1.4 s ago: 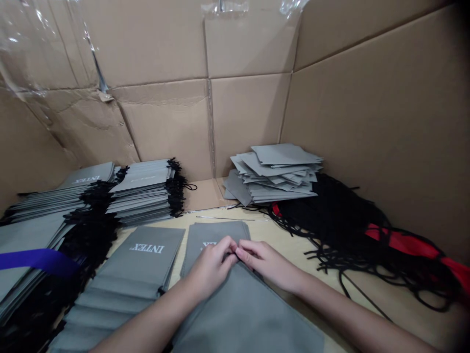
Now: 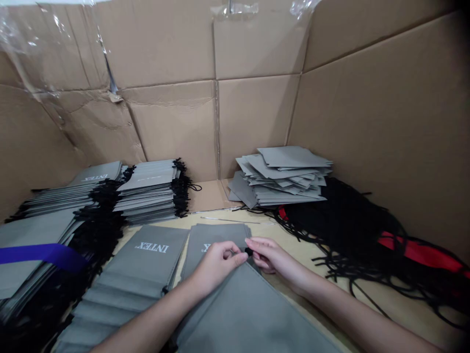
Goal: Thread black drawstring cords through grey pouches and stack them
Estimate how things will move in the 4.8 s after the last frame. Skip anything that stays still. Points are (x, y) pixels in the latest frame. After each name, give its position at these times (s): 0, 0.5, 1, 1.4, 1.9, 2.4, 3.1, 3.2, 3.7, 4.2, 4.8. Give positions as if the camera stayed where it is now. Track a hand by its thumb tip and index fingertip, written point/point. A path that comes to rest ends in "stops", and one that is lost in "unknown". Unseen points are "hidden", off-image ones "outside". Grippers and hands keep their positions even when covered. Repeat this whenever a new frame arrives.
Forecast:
grey INTEX pouch with black drawstring: (253, 316) (248, 317) (250, 321) (249, 322) (244, 321) (255, 327) (253, 324) (254, 324) (254, 321) (258, 324) (252, 325)
left hand: (248, 256)/(242, 263) (243, 255)/(249, 251) (239, 257)/(251, 248) (242, 258)/(248, 253) (238, 253)/(240, 248) (246, 252)/(241, 266) (247, 250)/(243, 263) (248, 251)/(244, 264) (241, 254)/(236, 266) (244, 254)/(244, 262) (243, 257)/(246, 261)
right hand: (245, 239)/(256, 254) (251, 237)/(260, 249) (255, 236)/(261, 245) (251, 235)/(256, 252) (241, 259)/(241, 257) (244, 259)/(250, 257) (253, 231)/(244, 239) (248, 238)/(247, 254) (250, 244)/(267, 258) (254, 238)/(267, 258) (244, 248)/(257, 265)

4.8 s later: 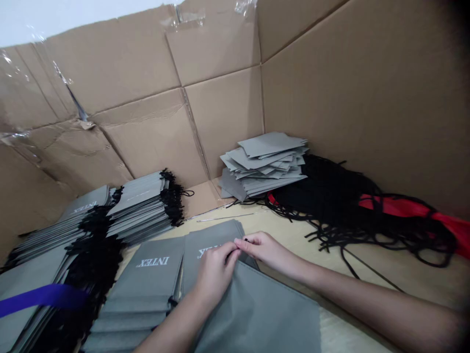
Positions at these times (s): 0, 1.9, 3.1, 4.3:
grey INTEX pouch with black drawstring: (256, 314) (243, 272) (244, 261) (254, 297)
right hand: (236, 242)/(252, 255) (234, 235)/(253, 249) (243, 234)/(248, 247) (236, 241)/(249, 255)

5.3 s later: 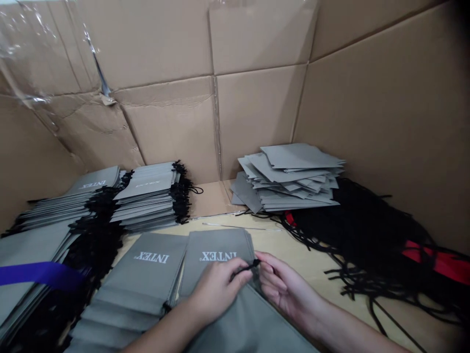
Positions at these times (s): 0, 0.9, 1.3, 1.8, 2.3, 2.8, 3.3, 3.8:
grey INTEX pouch with black drawstring: (250, 326) (292, 326) (254, 338) (226, 352) outside outside (213, 351) (219, 338)
left hand: (250, 273)/(252, 274) (236, 280)/(245, 271) (209, 229)/(218, 236) (240, 288)/(246, 276) (246, 276)/(234, 286) (245, 274)/(238, 285) (245, 271)/(242, 276) (240, 271)/(230, 278)
right hand: (259, 253)/(269, 265) (284, 223)/(298, 239) (277, 226)/(278, 235) (252, 267)/(242, 246) (256, 279)/(254, 289) (261, 268)/(262, 272) (259, 254)/(259, 257) (256, 253)/(251, 254)

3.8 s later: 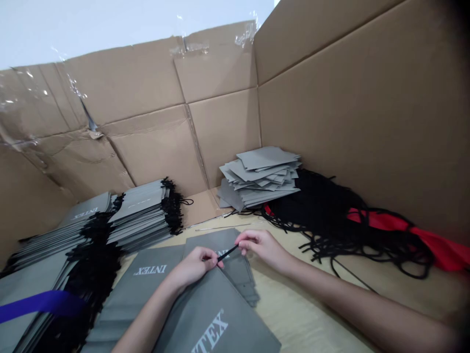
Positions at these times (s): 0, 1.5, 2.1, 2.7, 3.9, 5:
grey INTEX pouch with black drawstring: (217, 319) (219, 296) (212, 297) (215, 294) (233, 285) (229, 285)
left hand: (226, 257)/(222, 269) (229, 249)/(229, 264) (230, 256)/(230, 274) (225, 251)/(227, 260) (231, 246)/(233, 266) (236, 271)/(229, 267)
right hand: (238, 242)/(236, 244) (240, 238)/(243, 241) (239, 246)/(238, 245) (239, 243)/(243, 246) (235, 259)/(233, 253) (241, 260)/(239, 265)

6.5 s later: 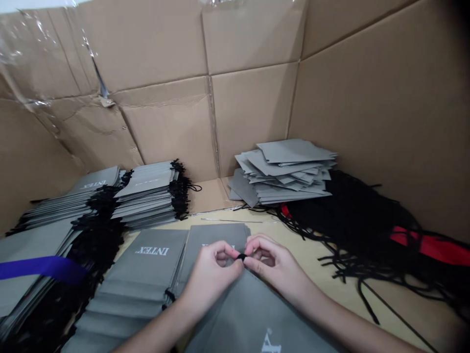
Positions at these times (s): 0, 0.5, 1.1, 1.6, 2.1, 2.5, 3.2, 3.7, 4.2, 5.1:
grey INTEX pouch with black drawstring: (253, 319) (257, 321) (255, 324) (259, 325) (262, 329) (262, 326) (260, 324) (282, 332) (283, 336) (272, 332)
left hand: (248, 264)/(239, 261) (252, 262)/(242, 260) (238, 261)/(233, 262) (245, 264)/(243, 266) (240, 271)/(251, 282) (243, 264)/(246, 262) (243, 264)/(240, 269) (249, 269)/(247, 272) (252, 271)/(252, 274) (256, 277)/(255, 278)
right hand: (243, 258)/(247, 257) (246, 254)/(251, 259) (247, 260)/(248, 265) (251, 258)/(250, 265) (252, 253)/(251, 262) (249, 256)/(247, 263) (249, 258)/(248, 263) (254, 254)/(251, 260) (252, 256)/(252, 265) (247, 260)/(256, 275)

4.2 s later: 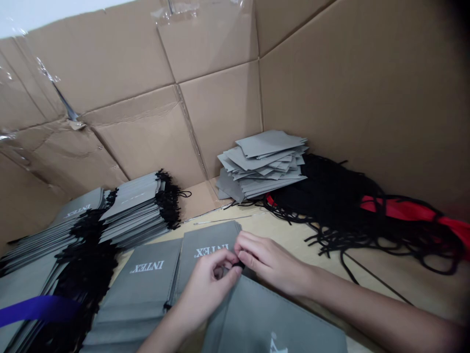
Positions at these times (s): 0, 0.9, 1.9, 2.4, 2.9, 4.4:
grey INTEX pouch with black drawstring: (273, 322) (264, 321) (255, 312) (271, 324) (263, 322) (265, 311)
left hand: (241, 266)/(242, 269) (245, 271)/(245, 272) (233, 263)/(238, 256) (239, 260)/(244, 273) (237, 256)/(229, 276) (235, 258)/(230, 276)
right hand: (237, 252)/(240, 260) (234, 257)/(247, 269) (237, 240)/(245, 257) (236, 237)/(241, 256) (232, 264)/(232, 259) (241, 241)/(260, 261)

